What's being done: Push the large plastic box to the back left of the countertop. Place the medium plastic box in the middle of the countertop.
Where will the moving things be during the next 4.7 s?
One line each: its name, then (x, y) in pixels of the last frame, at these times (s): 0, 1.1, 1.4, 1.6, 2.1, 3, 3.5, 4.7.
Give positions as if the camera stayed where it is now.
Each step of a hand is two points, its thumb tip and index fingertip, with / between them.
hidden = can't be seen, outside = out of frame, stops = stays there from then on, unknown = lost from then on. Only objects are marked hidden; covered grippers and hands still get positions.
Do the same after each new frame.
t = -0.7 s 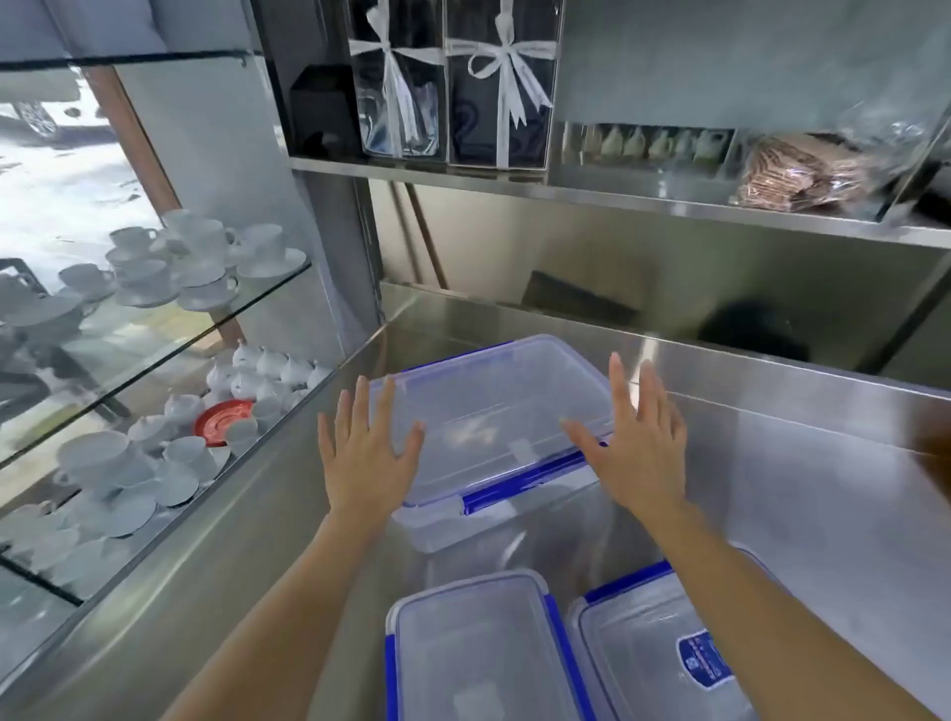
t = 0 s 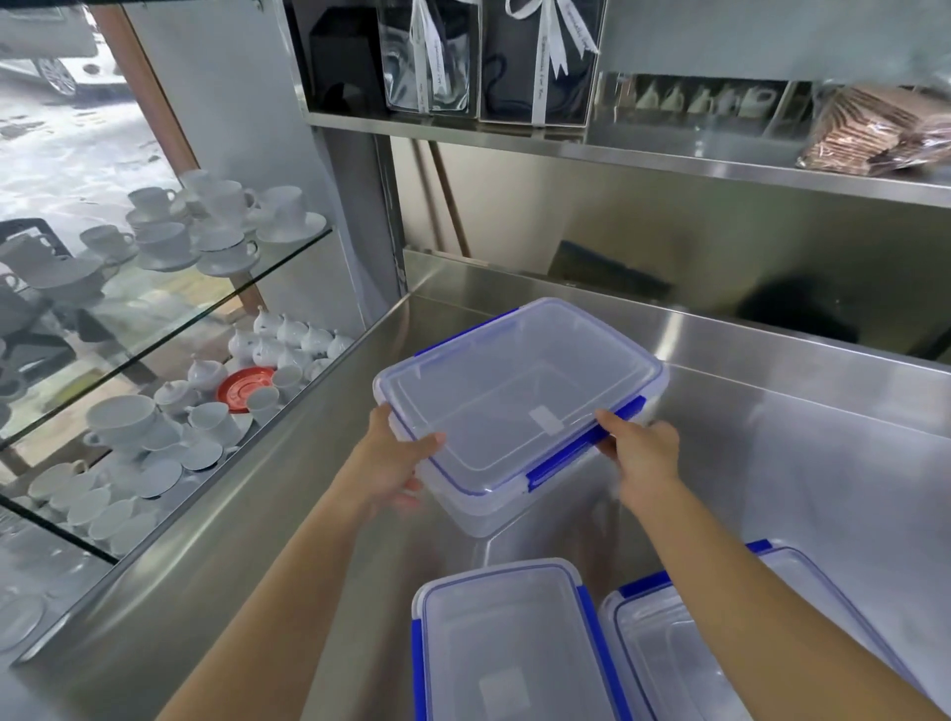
large clear plastic box with blue clips: (517, 404) (480, 354) (470, 350) stops
clear plastic box with blue label: (698, 654) (698, 654) (698, 654) (698, 654) (729, 665) (741, 652) (703, 523) (656, 390)
left hand: (444, 434)/(402, 403) (428, 379)/(368, 360) (436, 374)/(394, 340) (544, 381)/(528, 345) (729, 604)/(705, 561) (713, 615)/(672, 546) (668, 504)/(656, 492) (640, 435)/(613, 397)
right hand: (591, 413)/(612, 416) (522, 362)/(537, 361) (562, 361)/(594, 352) (625, 403)/(651, 391) (858, 618)/(934, 620) (796, 649)/(829, 609) (768, 519)/(809, 521) (671, 434)/(702, 416)

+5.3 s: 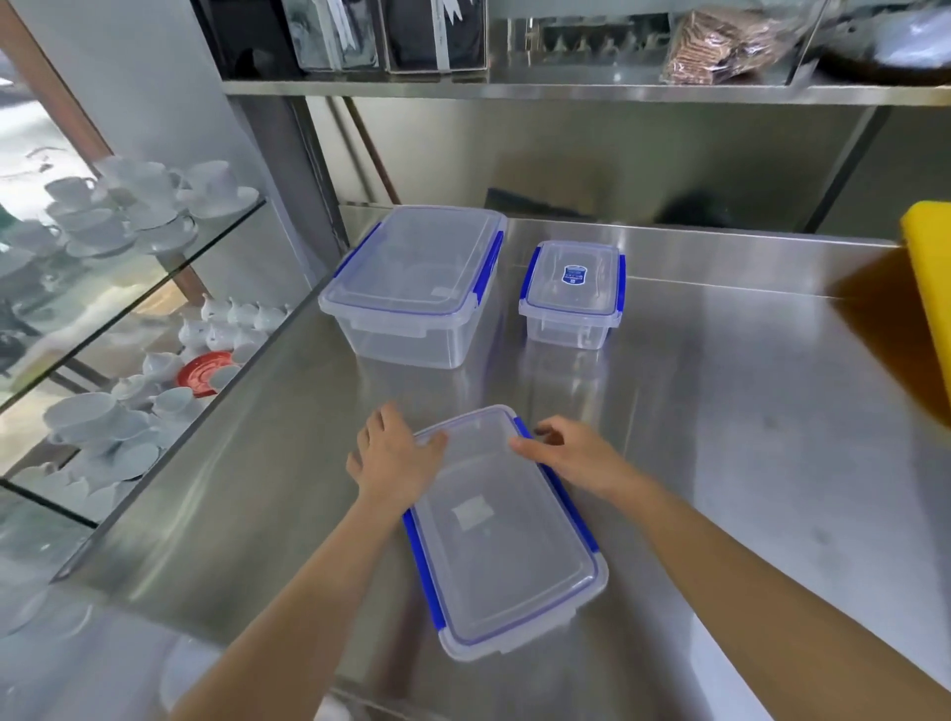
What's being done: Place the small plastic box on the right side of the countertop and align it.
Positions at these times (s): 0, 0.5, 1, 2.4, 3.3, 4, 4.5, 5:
clear plastic box with blue label: (574, 290) (574, 290) (574, 290) (574, 290) (580, 283) (630, 286) stops
smaller clear plastic box with white sticker: (498, 528) (506, 494) (630, 442) (739, 316) (821, 320) stops
left hand: (443, 426)/(392, 404) (474, 445)/(464, 440) (618, 405)/(587, 390) (732, 313)/(719, 292) (569, 259)/(538, 249) (624, 283)/(591, 282) (539, 242)/(522, 238) (376, 267)/(348, 266)
right hand: (507, 441)/(528, 438) (537, 448)/(572, 443) (694, 388)/(713, 396) (778, 310)/(797, 293) (631, 307)/(659, 261) (632, 332)/(662, 285) (607, 284)/(626, 255) (453, 273)/(477, 269)

